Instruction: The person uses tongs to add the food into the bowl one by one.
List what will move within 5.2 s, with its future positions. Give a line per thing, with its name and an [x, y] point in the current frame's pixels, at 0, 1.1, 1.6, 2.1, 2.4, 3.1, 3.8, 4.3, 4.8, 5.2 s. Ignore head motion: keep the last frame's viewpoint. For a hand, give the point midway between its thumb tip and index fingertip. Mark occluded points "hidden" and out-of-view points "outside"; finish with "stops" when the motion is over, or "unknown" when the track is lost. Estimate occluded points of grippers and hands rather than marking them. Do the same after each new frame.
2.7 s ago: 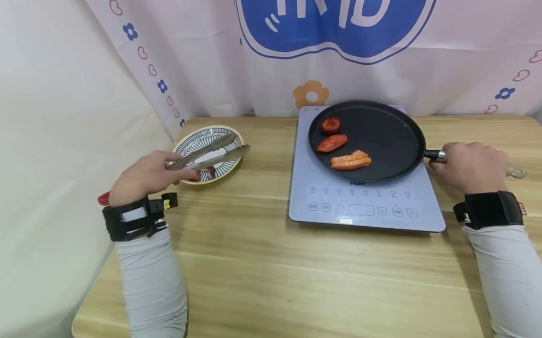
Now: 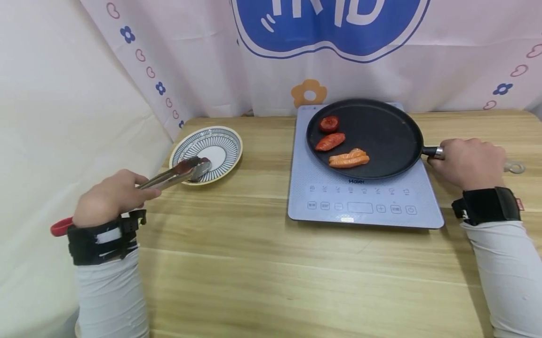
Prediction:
metal tongs with red end: [144, 188] [167, 175] [181, 165] [193, 157] [201, 152] [212, 149] [228, 145] [247, 145] [267, 147] [285, 147]
dark purple octopus tentacle: [197, 164] [220, 152] [239, 141] [253, 133] [260, 126] [270, 124] [287, 122] [306, 125] [327, 128] [343, 124]
left hand: [149, 195] [170, 180] [182, 170] [195, 164] [201, 160] [208, 158] [224, 153] [241, 154] [262, 155] [277, 153]

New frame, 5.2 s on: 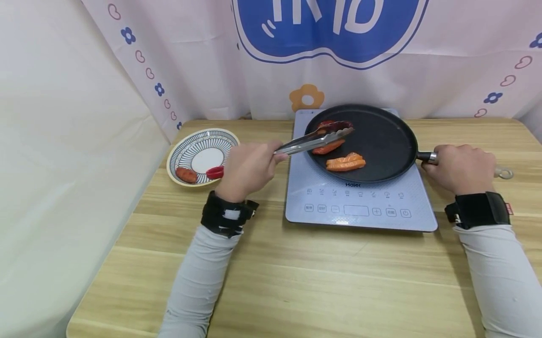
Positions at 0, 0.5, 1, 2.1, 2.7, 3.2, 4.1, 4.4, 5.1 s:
metal tongs with red end: [284, 149] [299, 154] [307, 160] [308, 162] [306, 164] [284, 168] [185, 147] [155, 151] [117, 150]
dark purple octopus tentacle: [340, 129] [352, 131] [355, 137] [351, 139] stops
left hand: [276, 156] [291, 160] [298, 166] [299, 169] [298, 169] [278, 173] [189, 159] [161, 161] [117, 159]

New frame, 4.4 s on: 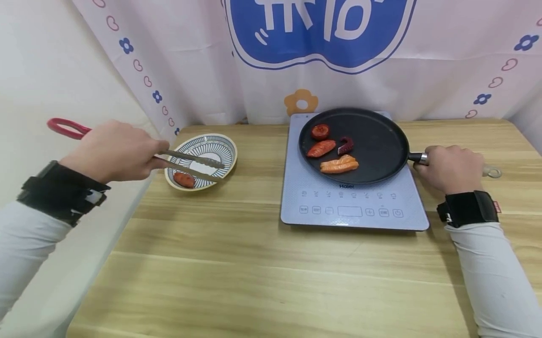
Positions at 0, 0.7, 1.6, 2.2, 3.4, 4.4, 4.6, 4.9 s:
metal tongs with red end: [152, 156] [115, 155] [152, 161] [167, 166] [169, 173] stops
reddish chicken wing: [184, 179] [184, 179] [201, 151] [202, 146] stops
left hand: [158, 165] [115, 163] [145, 166] [159, 171] [163, 180] stops

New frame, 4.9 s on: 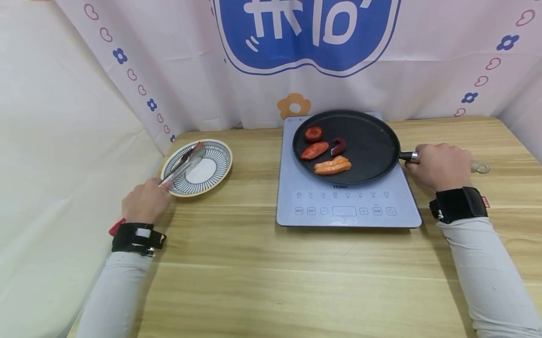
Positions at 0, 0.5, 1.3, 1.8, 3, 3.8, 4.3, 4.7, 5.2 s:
metal tongs with red end: [164, 183] [164, 184] [162, 186] [161, 184] [170, 181] [175, 179] [177, 177] [181, 175] [186, 173]
reddish chicken wing: [195, 149] [195, 150] [198, 149] [199, 146] [212, 142] [219, 139] [222, 137] [227, 136] [233, 134]
left hand: [160, 186] [161, 187] [161, 187] [161, 186] [169, 177] [174, 176] [176, 174] [180, 173] [185, 171]

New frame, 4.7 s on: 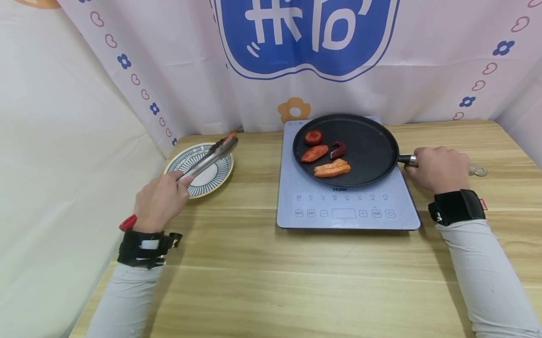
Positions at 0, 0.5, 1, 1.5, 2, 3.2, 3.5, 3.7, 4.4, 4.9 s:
metal tongs with red end: [183, 177] [188, 175] [193, 172] [200, 171] [204, 169] [219, 167] [226, 167] [230, 166] [243, 160] [254, 155]
reddish chicken wing: [229, 139] [234, 137] [240, 134] [248, 133] [254, 132] [272, 131] [279, 132] [285, 131] [300, 127] [310, 124]
left hand: [182, 175] [187, 174] [193, 173] [198, 177] [203, 176] [215, 177] [222, 175] [226, 175] [241, 168] [251, 163]

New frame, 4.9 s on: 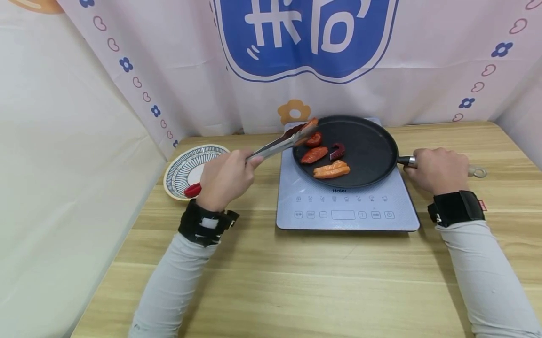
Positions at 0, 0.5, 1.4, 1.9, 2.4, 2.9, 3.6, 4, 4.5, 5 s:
metal tongs with red end: [253, 157] [262, 151] [277, 145] [288, 144] [294, 142] [300, 138] [303, 140] [306, 141] [302, 143] [294, 147]
reddish chicken wing: [309, 126] [317, 124] [327, 121] [332, 124] [335, 124] [336, 124] [335, 124] [341, 129] stops
left hand: [251, 164] [261, 157] [274, 150] [284, 150] [289, 149] [298, 143] [299, 146] [300, 150] [298, 152] [288, 153]

